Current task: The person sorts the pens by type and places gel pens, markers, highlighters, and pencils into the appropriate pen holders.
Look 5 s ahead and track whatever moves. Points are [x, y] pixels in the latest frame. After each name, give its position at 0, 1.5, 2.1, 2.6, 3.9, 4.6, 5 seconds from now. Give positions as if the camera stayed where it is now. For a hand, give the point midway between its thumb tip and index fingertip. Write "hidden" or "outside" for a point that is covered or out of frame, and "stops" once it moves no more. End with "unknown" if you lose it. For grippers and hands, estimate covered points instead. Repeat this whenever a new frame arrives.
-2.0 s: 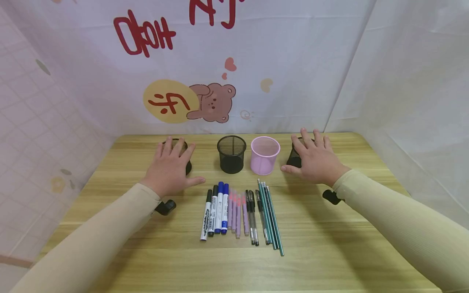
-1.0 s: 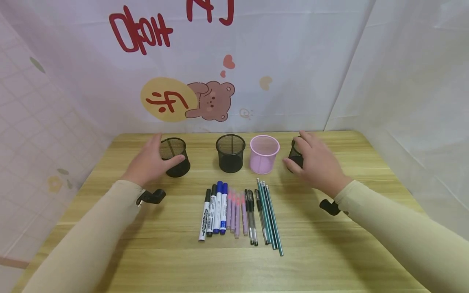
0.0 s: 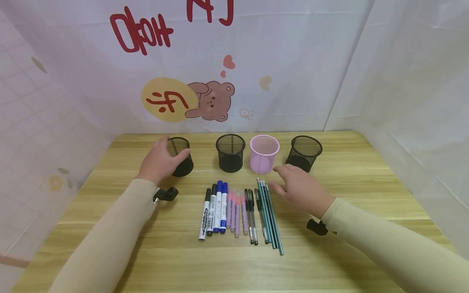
teal pencil with white eraser: [274, 218] [274, 218] [273, 218] [277, 218] [279, 202] [264, 174] [255, 160]
right hand: [274, 177] [266, 185] [267, 186] [270, 188] [274, 171] [271, 146] [269, 136]

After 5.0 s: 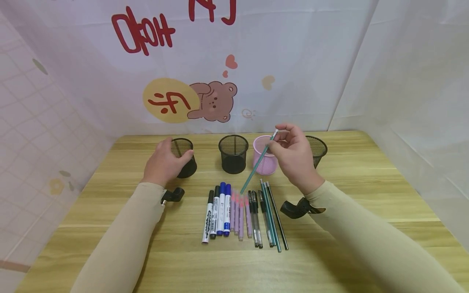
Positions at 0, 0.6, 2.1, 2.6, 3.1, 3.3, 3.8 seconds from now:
teal pencil with white eraser: [259, 161] [248, 143] [205, 139] [198, 144] [195, 147] [193, 148] [189, 150]
right hand: [273, 136] [269, 126] [228, 125] [222, 130] [213, 134] [212, 136] [216, 138]

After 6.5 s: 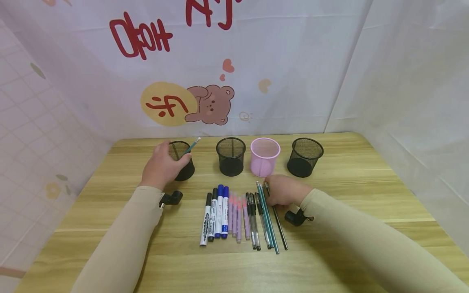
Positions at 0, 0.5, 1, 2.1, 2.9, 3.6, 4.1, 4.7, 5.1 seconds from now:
black pencil with white eraser: [276, 216] [277, 215] [278, 216] [277, 202] [269, 197] [258, 178] [254, 165] [246, 155] [242, 146]
right hand: [272, 198] [270, 196] [269, 195] [269, 180] [264, 173] [266, 154] [267, 145] [264, 137] [261, 132]

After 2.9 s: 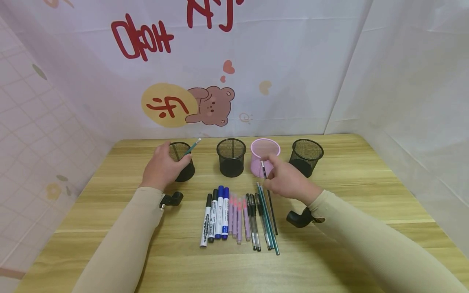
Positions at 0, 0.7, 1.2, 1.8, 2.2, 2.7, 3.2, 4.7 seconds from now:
black pencil with white eraser: [270, 198] [258, 179] [254, 166] [246, 156] [242, 147] [240, 144] [235, 137] [208, 139]
right hand: [265, 173] [266, 155] [268, 145] [264, 138] [262, 133] [261, 132] [258, 127] [228, 125]

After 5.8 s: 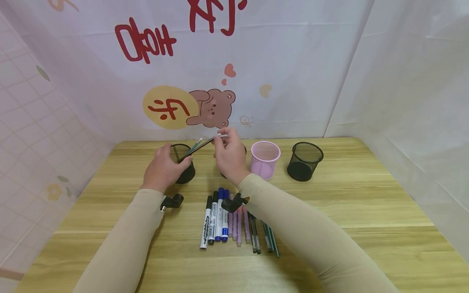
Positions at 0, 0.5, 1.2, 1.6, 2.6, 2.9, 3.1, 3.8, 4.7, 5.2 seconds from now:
black pencil with white eraser: [198, 147] [194, 150] [188, 153] stops
teal pencil with white eraser: [273, 232] [273, 232] [273, 232] [273, 232] [273, 232] [273, 232] [273, 232] [273, 232] [274, 222] [276, 222]
right hand: [217, 134] [212, 137] [211, 140] [222, 140] [257, 171] [261, 183] [262, 187] [261, 195] [263, 196] [265, 196]

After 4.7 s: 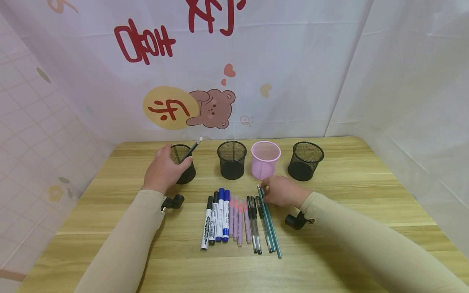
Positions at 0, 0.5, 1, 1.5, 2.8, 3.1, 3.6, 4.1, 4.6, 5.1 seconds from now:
teal pencil with white eraser: [271, 222] [273, 222] [280, 220] [282, 221] [268, 198] [259, 189] [255, 173] [251, 161] [245, 154] [240, 145]
right hand: [263, 196] [265, 196] [268, 195] [269, 195] [264, 167] [263, 159] [265, 148] [268, 136] [264, 133] [262, 129]

